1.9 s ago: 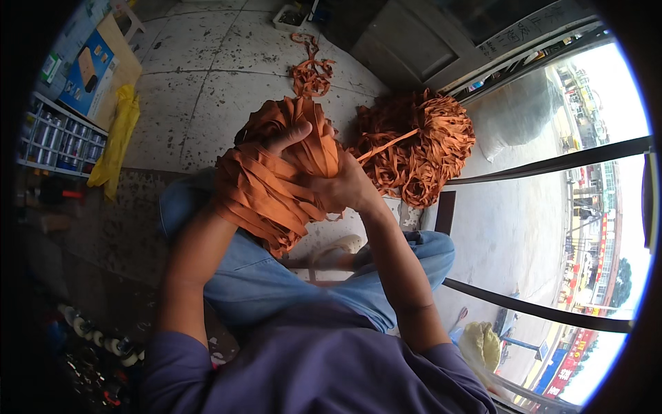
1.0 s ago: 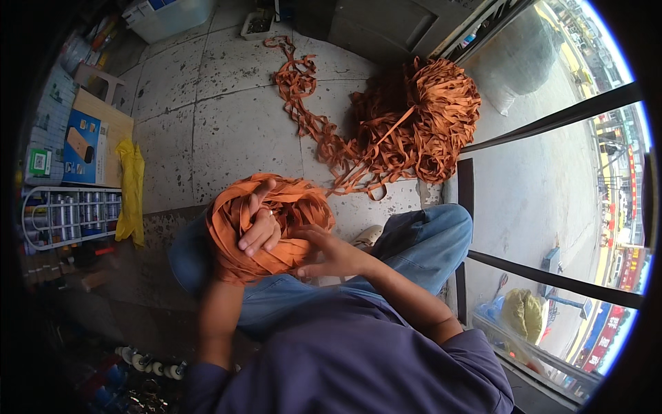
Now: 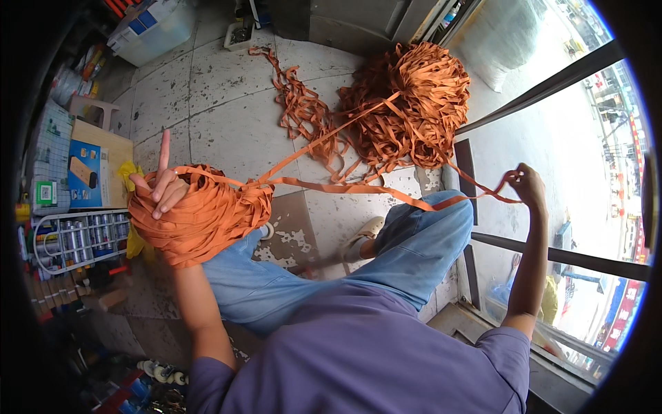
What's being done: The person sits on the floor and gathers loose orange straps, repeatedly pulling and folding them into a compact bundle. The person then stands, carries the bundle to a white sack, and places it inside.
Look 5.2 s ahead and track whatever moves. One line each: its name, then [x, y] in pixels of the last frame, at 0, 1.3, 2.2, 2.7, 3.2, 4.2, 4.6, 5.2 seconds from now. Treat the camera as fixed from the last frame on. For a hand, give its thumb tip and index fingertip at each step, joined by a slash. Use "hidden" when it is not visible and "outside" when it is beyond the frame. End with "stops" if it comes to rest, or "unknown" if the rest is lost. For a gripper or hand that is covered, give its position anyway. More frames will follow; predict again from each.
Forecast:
coiled orange strap bundle: [202, 215] [206, 210] [197, 215] [225, 212] [194, 210] [197, 210] [203, 213] [205, 214]
left hand: [128, 177]/[168, 134] [193, 146]/[218, 129] [164, 159]/[189, 128] [178, 155]/[186, 158] [172, 148]/[189, 124] [153, 156]/[160, 152] [158, 156]/[167, 143] [187, 150]/[208, 130]
right hand: [510, 178]/[515, 180] [321, 190]/[325, 187] [396, 200]/[400, 192] [381, 152]/[393, 151] [403, 187]/[406, 178] [475, 126]/[472, 146] [526, 4]/[503, 36] [293, 164]/[302, 160]

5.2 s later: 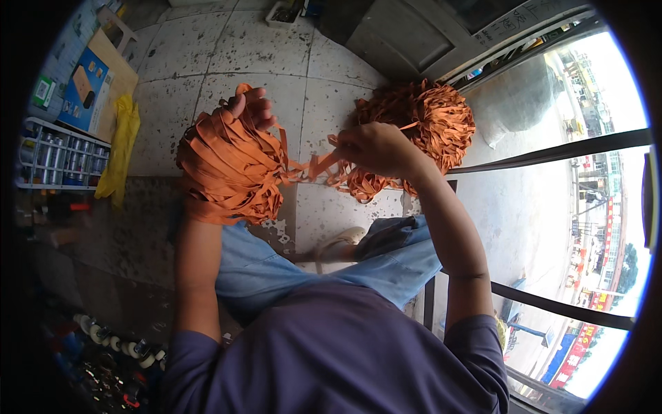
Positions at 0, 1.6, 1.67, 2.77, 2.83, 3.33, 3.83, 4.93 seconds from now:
coiled orange strap bundle: [232, 169] [262, 180] [267, 181] [258, 181] [259, 179] [257, 182] [265, 185] [260, 181]
left hand: [241, 96]/[269, 86] [315, 161]/[301, 167] [338, 167]/[317, 175] [281, 137]/[304, 138] [275, 129]/[296, 133] [296, 131]/[311, 147] [317, 159]/[306, 157] [293, 127]/[301, 149]
right hand: [342, 151]/[347, 150] [357, 166]/[356, 156] [355, 175]/[346, 165] [420, 151]/[415, 146] [423, 153]/[419, 150] [387, 153]/[380, 149] [334, 163]/[331, 159] [385, 147]/[390, 139]

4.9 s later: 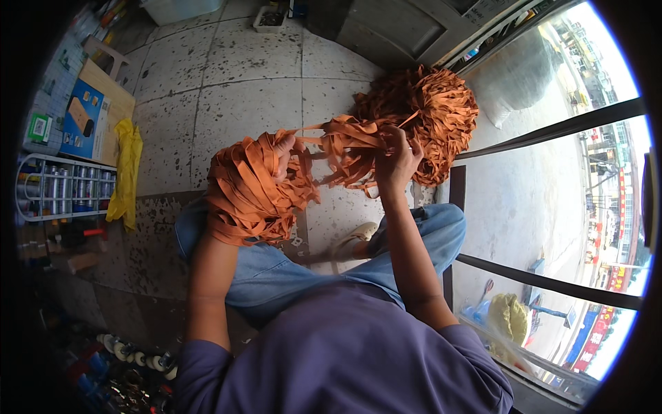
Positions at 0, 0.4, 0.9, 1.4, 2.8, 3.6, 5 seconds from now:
coiled orange strap bundle: [259, 189] [247, 186] [244, 186] [232, 179] [230, 182] [235, 183] [266, 195]
left hand: [285, 132]/[296, 153] [262, 121]/[271, 153] [252, 117]/[275, 126] [213, 109]/[238, 105] [205, 113]/[235, 102] [203, 108]/[221, 111] [315, 165]/[302, 176]
right hand: [384, 141]/[388, 131] [411, 134]/[410, 126] [444, 85]/[439, 72] [416, 103]/[413, 94] [423, 115]/[424, 116] [498, 150]/[493, 154] [327, 175]/[326, 161]

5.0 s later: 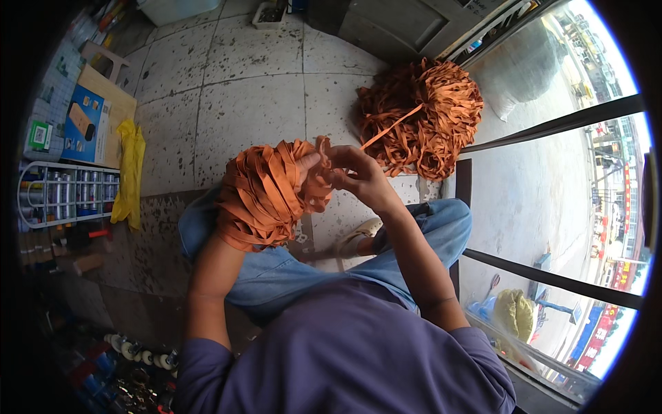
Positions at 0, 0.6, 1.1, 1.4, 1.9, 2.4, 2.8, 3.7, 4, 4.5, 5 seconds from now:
coiled orange strap bundle: [267, 195] [268, 193] [271, 195] [271, 193] [273, 196] [267, 194] [263, 190] [254, 189] [267, 190] [216, 179] [262, 189]
left hand: [316, 162]/[303, 174] [291, 141]/[298, 159] [306, 152]/[312, 157] [305, 162]/[305, 160] [328, 171]/[321, 171] [298, 141]/[291, 162] [282, 137]/[288, 156] [280, 137]/[300, 124] [261, 128]/[291, 123] [178, 110]/[192, 88] [273, 125]/[290, 150]
right hand: [328, 173]/[327, 158] [358, 161]/[359, 157] [355, 149]/[350, 150] [371, 150]/[374, 141] [366, 140]/[354, 151] [364, 162]/[363, 164] [442, 148]/[436, 140] [468, 165]/[494, 149] [376, 169]/[376, 163] [503, 198]/[506, 204] [289, 141]/[290, 138]

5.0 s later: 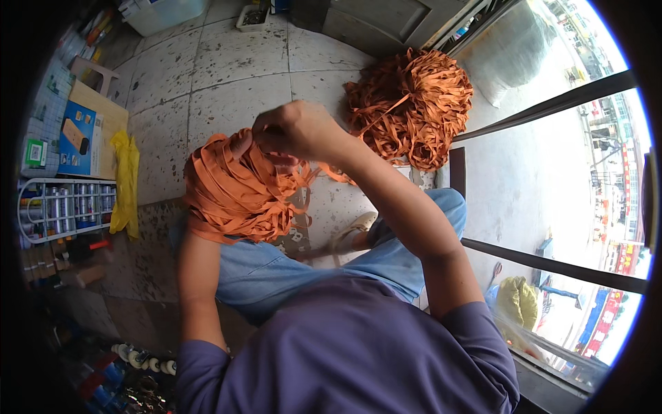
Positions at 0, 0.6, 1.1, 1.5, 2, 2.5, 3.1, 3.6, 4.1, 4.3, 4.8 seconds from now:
coiled orange strap bundle: [244, 189] [212, 178] [261, 189] [230, 179] [257, 190] [216, 182] [263, 189] [222, 174] [263, 189] [249, 185] [247, 183]
left hand: [251, 126]/[269, 149] [173, 119]/[185, 125] [277, 131]/[290, 152] [183, 117]/[198, 98] [277, 133]/[291, 154] [178, 121]/[194, 98] [246, 119]/[254, 139] [216, 113]/[233, 99] [243, 116]/[254, 132] [217, 116]/[227, 124] [250, 117]/[267, 121]
right hand: [269, 140]/[270, 137] [482, 189]/[490, 195] [325, 129]/[337, 123] [495, 194]/[499, 201] [320, 137]/[329, 131] [503, 213]/[507, 217] [388, 141]/[399, 140] [437, 193]/[440, 190] [435, 157]/[438, 161] [506, 184]/[505, 193] [337, 149]/[341, 148]

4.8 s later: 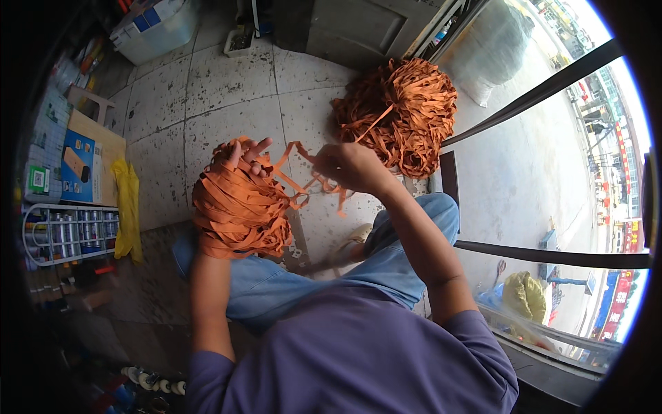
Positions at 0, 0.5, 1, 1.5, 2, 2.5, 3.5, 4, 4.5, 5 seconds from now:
coiled orange strap bundle: [241, 204] [266, 207] [293, 205] [308, 211] [318, 213] [330, 219] stops
left hand: [239, 142]/[255, 144] [293, 204]/[291, 169] [289, 207]/[291, 189] [279, 234]/[276, 226] [269, 211]/[268, 225] [336, 224]/[321, 222] [320, 215]/[322, 216] [311, 224]/[315, 222] [305, 214]/[304, 214] [303, 196]/[307, 213]
right hand: [323, 165]/[327, 165] [309, 184]/[312, 186] [313, 216]/[313, 220] [324, 228]/[325, 229] [331, 219]/[334, 217] [306, 230]/[308, 212] [316, 195]/[310, 190] [332, 211]/[330, 208] [318, 214]/[318, 210] [334, 206]/[334, 219]

